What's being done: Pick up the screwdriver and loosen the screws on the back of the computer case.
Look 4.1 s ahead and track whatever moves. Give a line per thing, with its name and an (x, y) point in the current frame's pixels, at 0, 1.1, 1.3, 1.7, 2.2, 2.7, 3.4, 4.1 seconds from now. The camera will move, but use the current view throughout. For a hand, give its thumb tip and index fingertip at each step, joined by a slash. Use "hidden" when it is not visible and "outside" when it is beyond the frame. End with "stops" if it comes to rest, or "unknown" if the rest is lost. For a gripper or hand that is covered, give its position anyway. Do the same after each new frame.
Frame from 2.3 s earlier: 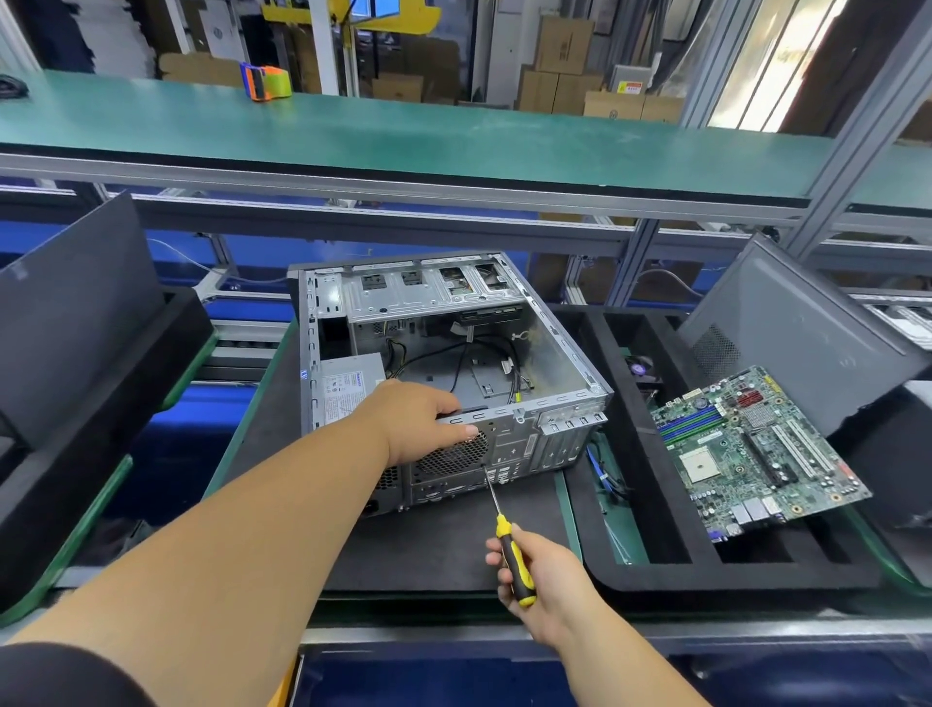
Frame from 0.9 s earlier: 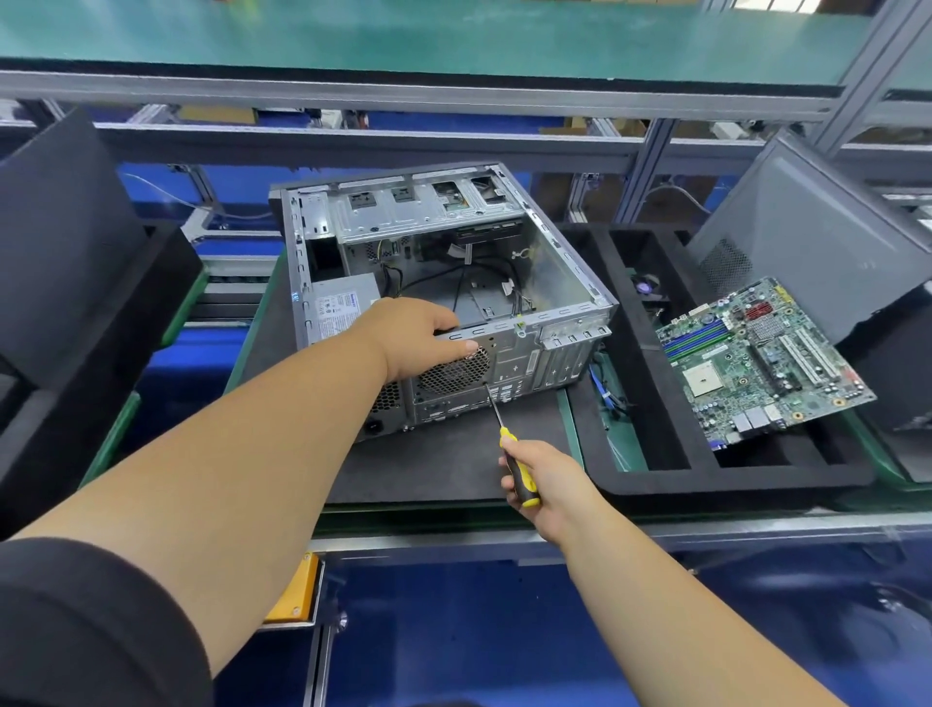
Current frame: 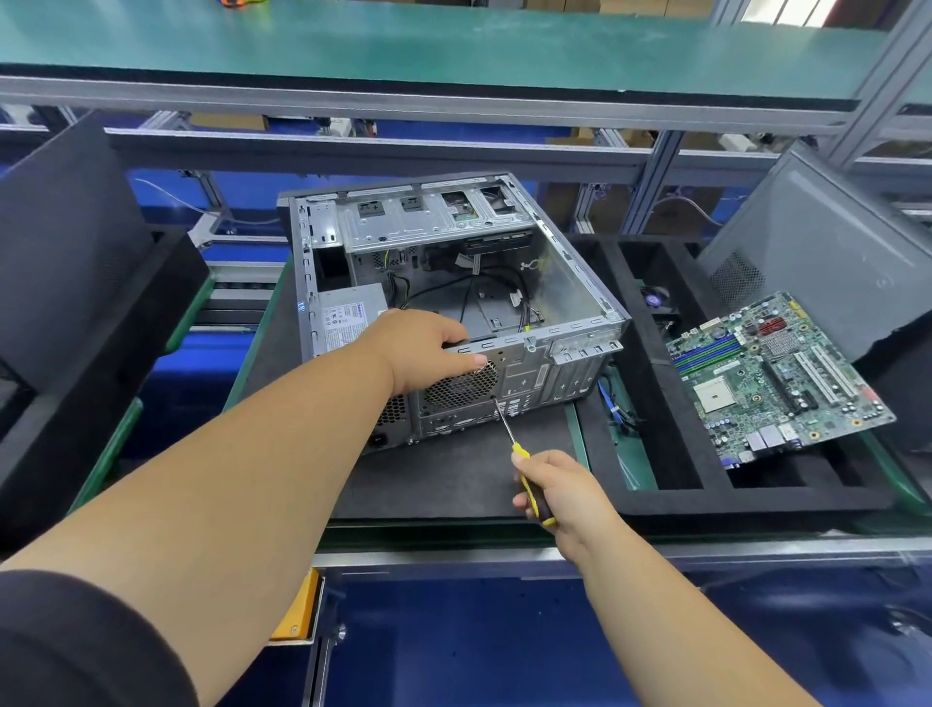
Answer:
yellow and black screwdriver: (524, 461) (522, 450) (526, 452) (520, 457) (536, 455) (535, 406) stops
right hand: (512, 454)/(517, 471) (508, 450)/(523, 462) (525, 459)/(526, 466) (522, 464)/(517, 467) (528, 471)/(527, 465) (494, 404)/(496, 407) stops

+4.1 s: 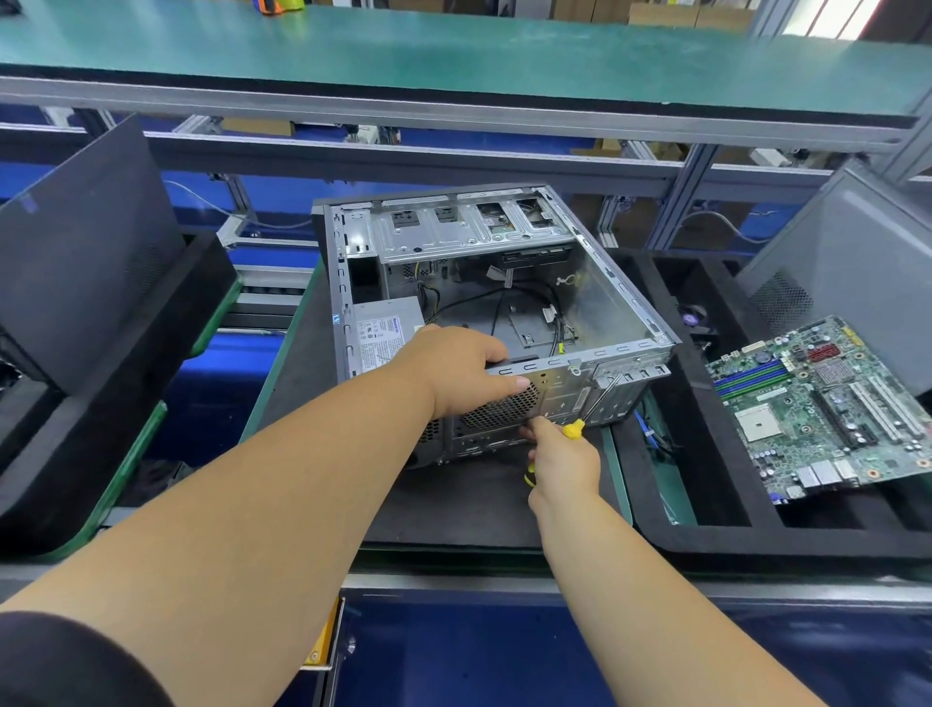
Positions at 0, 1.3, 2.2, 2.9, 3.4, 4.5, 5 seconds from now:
yellow and black screwdriver: (572, 430) (568, 431) (571, 432) (567, 426) (568, 428) (558, 487) (556, 488)
right hand: (532, 422)/(527, 428) (532, 429)/(525, 434) (531, 423)/(529, 428) (528, 421)/(532, 434) (527, 423)/(529, 435) (560, 496)/(553, 479) (555, 489)/(549, 475)

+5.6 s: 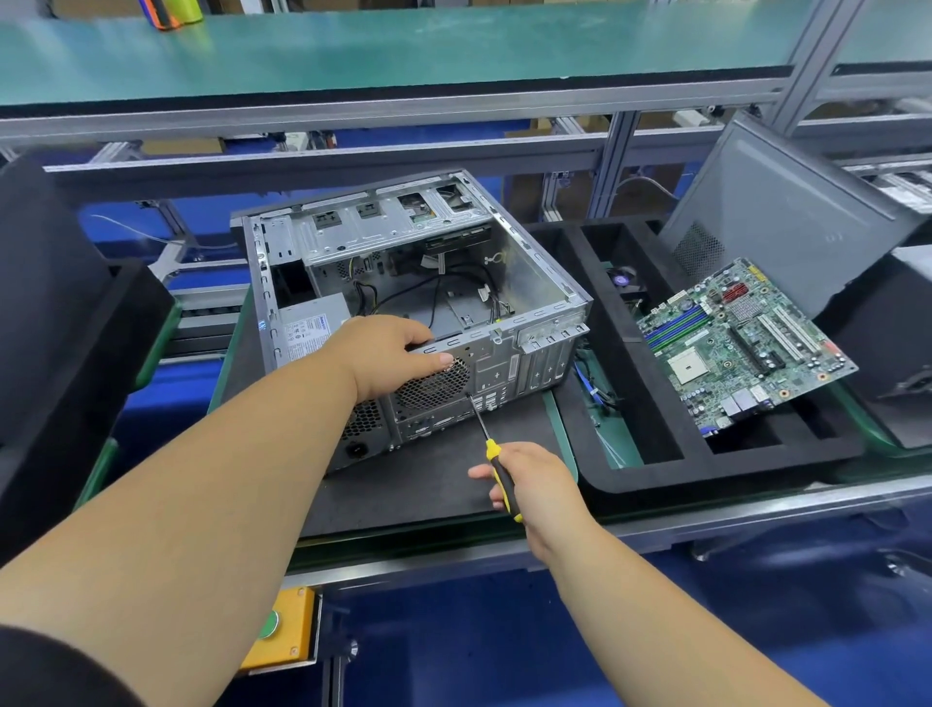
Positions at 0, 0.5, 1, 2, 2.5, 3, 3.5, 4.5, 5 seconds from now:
yellow and black screwdriver: (495, 456) (502, 444) (516, 451) (496, 400) (494, 403) (500, 402) (499, 401) (650, 429) (536, 452)
right hand: (496, 447)/(484, 451) (501, 440)/(500, 440) (518, 459)/(508, 443) (467, 393)/(466, 404) (469, 398)/(477, 402) (481, 397)/(472, 400) (472, 399)/(474, 404) (628, 434)/(630, 427) (527, 461)/(522, 452)

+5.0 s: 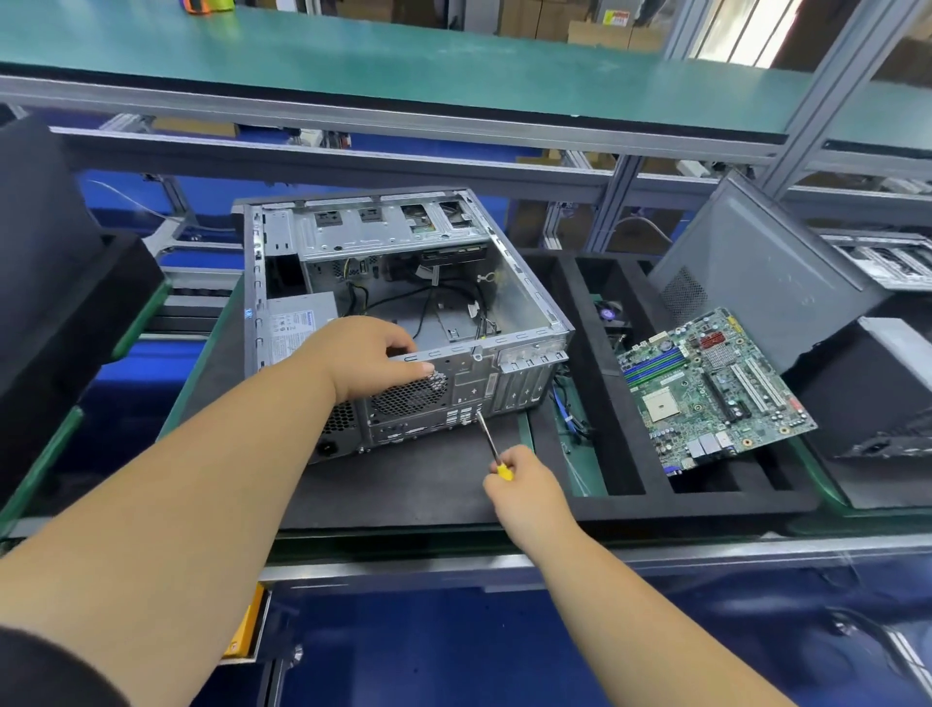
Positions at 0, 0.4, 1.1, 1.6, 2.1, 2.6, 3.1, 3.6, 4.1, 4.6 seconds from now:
yellow and black screwdriver: (504, 471) (484, 462) (423, 462) (412, 483) (400, 478) (397, 476) (397, 482) stops
left hand: (430, 362)/(414, 361) (407, 339)/(376, 367) (400, 358)/(377, 370) (400, 359)/(381, 369) (399, 359)/(374, 374) (401, 358)/(385, 370) stops
right hand: (494, 478)/(490, 469) (471, 470)/(466, 468) (425, 475)/(419, 468) (420, 492)/(407, 481) (398, 480)/(390, 474) (398, 479)/(387, 476) (392, 493)/(392, 490) (394, 489)/(390, 507) (406, 494)/(367, 510) (406, 486)/(371, 510)

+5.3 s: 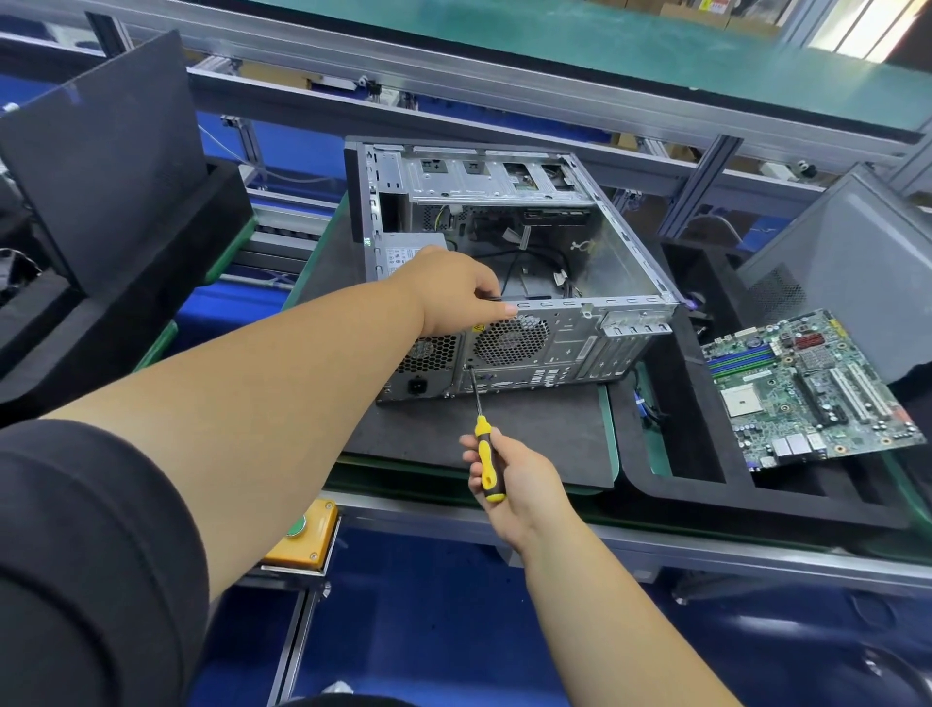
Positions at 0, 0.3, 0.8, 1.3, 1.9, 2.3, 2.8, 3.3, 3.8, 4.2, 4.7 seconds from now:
right hand: (490, 435)/(458, 447) (477, 429)/(466, 445) (491, 428)/(460, 444) (485, 424)/(495, 443) (481, 427)/(498, 441) (491, 429)/(466, 445) (494, 424)/(466, 447) (479, 424)/(486, 435) (485, 428)/(482, 443) (481, 428)/(476, 442) (475, 424)/(484, 445)

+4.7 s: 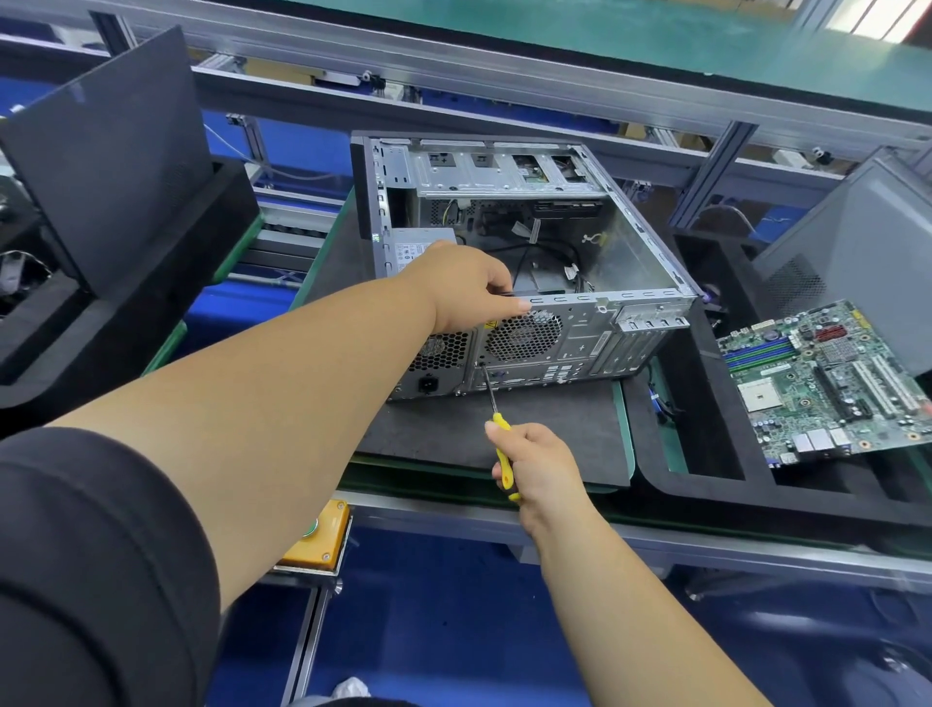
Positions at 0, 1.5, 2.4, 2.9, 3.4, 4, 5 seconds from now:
right hand: (488, 422)/(497, 443) (492, 425)/(468, 444) (500, 427)/(488, 439) (498, 424)/(488, 437) (487, 427)/(476, 446) stops

